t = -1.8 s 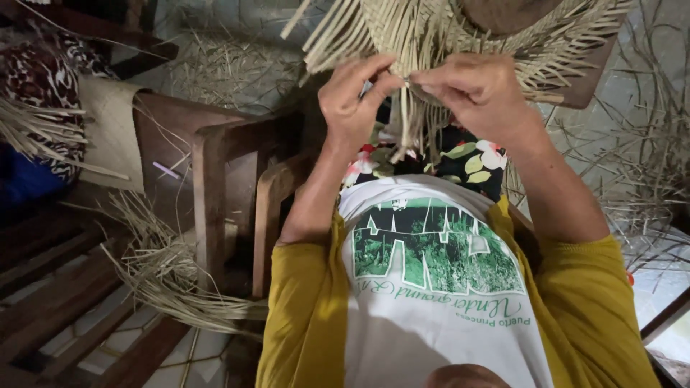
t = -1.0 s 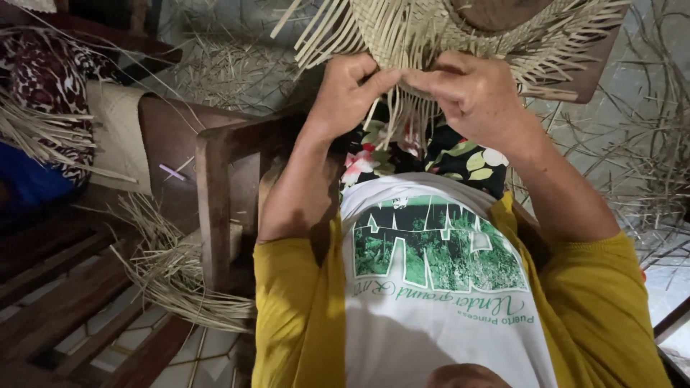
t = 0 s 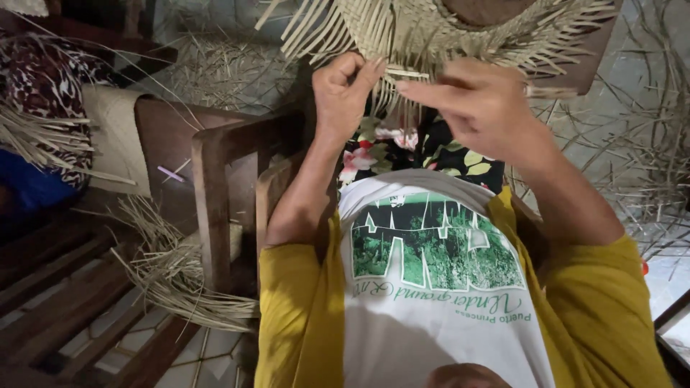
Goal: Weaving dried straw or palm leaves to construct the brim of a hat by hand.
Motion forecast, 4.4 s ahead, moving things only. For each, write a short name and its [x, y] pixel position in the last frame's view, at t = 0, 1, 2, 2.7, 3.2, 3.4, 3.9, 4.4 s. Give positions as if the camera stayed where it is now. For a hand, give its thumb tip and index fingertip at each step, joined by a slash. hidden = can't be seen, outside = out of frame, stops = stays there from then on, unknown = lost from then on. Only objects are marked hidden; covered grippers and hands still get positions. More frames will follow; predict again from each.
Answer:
left hand: [380, 63]/[349, 90] [384, 69]/[375, 83] [371, 72]/[377, 94] [354, 84]/[358, 70] [373, 104]/[372, 101] [374, 98]/[372, 100] [372, 112]/[364, 94] [375, 87]/[370, 82]
right hand: [447, 83]/[412, 92] [438, 67]/[407, 76] [428, 72]/[397, 77] [403, 79]/[392, 77] [408, 77]/[401, 75] [404, 80]/[397, 73] [400, 87]/[397, 75] [408, 81]/[397, 75]

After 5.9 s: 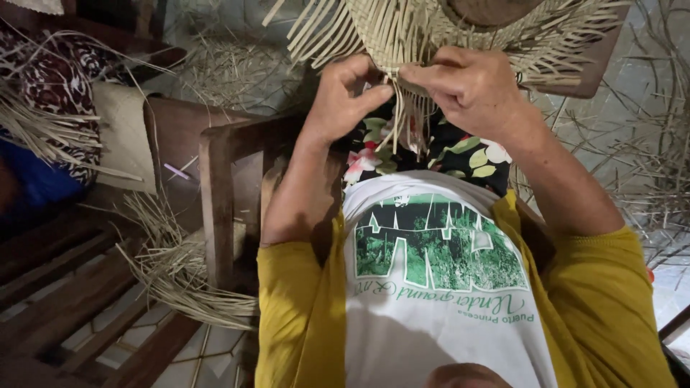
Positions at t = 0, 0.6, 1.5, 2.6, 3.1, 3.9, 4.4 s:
small metal blade: hidden hidden hidden hidden hidden [369, 76] [387, 86]
left hand: [391, 83]/[391, 81] [390, 63]/[376, 90] [390, 71]/[376, 86] [379, 69]/[389, 89] [385, 82]/[391, 83] [384, 96]/[383, 88] [387, 88]/[383, 93]
right hand: [425, 72]/[406, 74] [453, 70]/[424, 69] [452, 65]/[421, 70] [445, 72]/[410, 79] [435, 69]/[403, 78] [413, 79]/[409, 79] [415, 82]/[407, 76]

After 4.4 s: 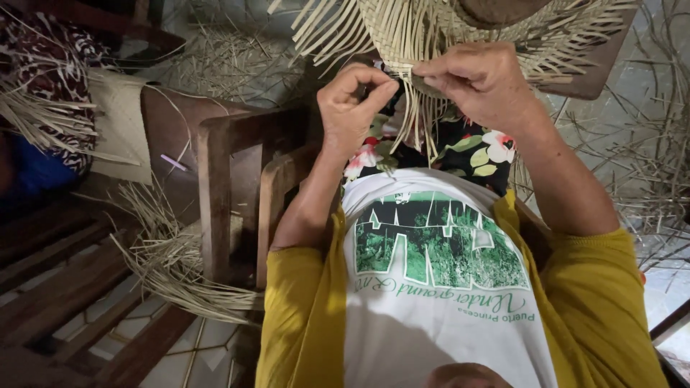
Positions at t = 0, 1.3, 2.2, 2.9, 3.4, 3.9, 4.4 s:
left hand: [395, 82]/[390, 86] [398, 77]/[389, 70] [393, 63]/[368, 86] [390, 64]/[364, 89] [393, 69]/[360, 89] [397, 69]/[387, 85] [394, 70]/[358, 88]
right hand: [422, 76]/[415, 70] [436, 74]/[419, 71] [476, 73]/[443, 69] [460, 61]/[428, 71] [442, 66]/[415, 75] [455, 69]/[417, 69] [436, 68]/[416, 74]

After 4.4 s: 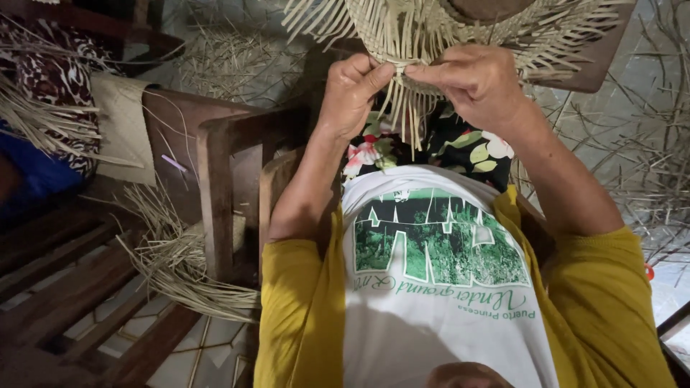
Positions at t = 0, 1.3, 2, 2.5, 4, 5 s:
small metal blade: hidden hidden [372, 71] [375, 73] [385, 80] hidden
left hand: [390, 70]/[355, 89] [382, 81]/[376, 94] [383, 91]/[387, 86] [385, 85]/[381, 84] [388, 85]/[381, 85] [391, 85]/[387, 81]
right hand: [432, 66]/[412, 73] [411, 69]/[406, 76] [406, 78]/[404, 73] [415, 79]/[407, 72] [415, 80]/[409, 72] [425, 78]/[409, 72]

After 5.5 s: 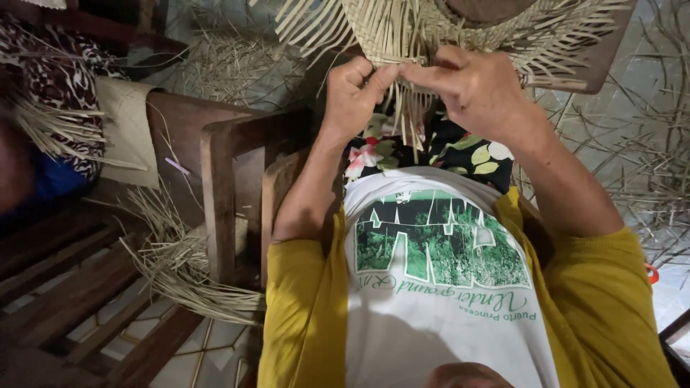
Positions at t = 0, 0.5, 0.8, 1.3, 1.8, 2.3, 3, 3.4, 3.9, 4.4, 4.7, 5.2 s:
small metal blade: hidden hidden hidden hidden hidden hidden hidden [370, 74] [372, 75] [384, 78] stops
left hand: [394, 70]/[364, 93] [387, 62]/[351, 86] [388, 65]/[350, 86] [390, 65]/[355, 91] [390, 66]/[350, 88] [375, 65]/[352, 96] [380, 79]/[381, 89] [372, 85]/[365, 77] [390, 114]/[398, 112] [386, 87]/[382, 88] [392, 86]/[384, 83] [392, 89]/[383, 86]
right hand: [442, 69]/[404, 74] [475, 72]/[457, 65] [458, 69]/[417, 78] [446, 73]/[419, 66] [446, 71]/[415, 74] [432, 69]/[409, 78] [422, 65]/[404, 78] [413, 78]/[407, 75] [410, 84]/[406, 74] [418, 80]/[411, 75] stops

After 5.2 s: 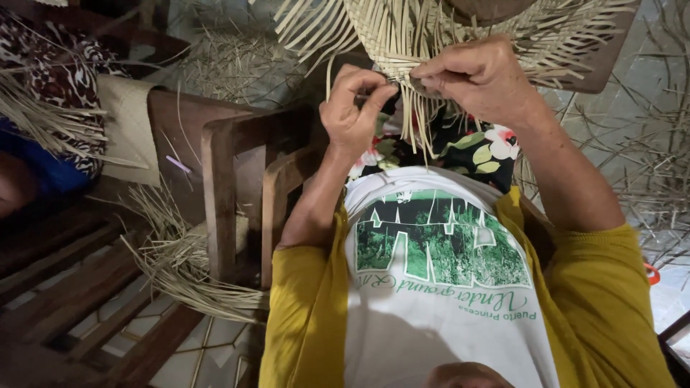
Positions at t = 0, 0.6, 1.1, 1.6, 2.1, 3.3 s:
small metal blade: [388, 80] [376, 70] [374, 71] [387, 79] hidden hidden
left hand: [393, 88]/[384, 85] [375, 82]/[371, 76] [393, 109]/[392, 107] [390, 86]/[385, 85] [395, 83]/[380, 71] [387, 68]/[363, 95]
right hand: [422, 79]/[417, 72] [425, 81]/[421, 74] [424, 84]/[418, 76] [424, 81]/[417, 74] [422, 79]/[416, 77] [479, 68]/[447, 60]

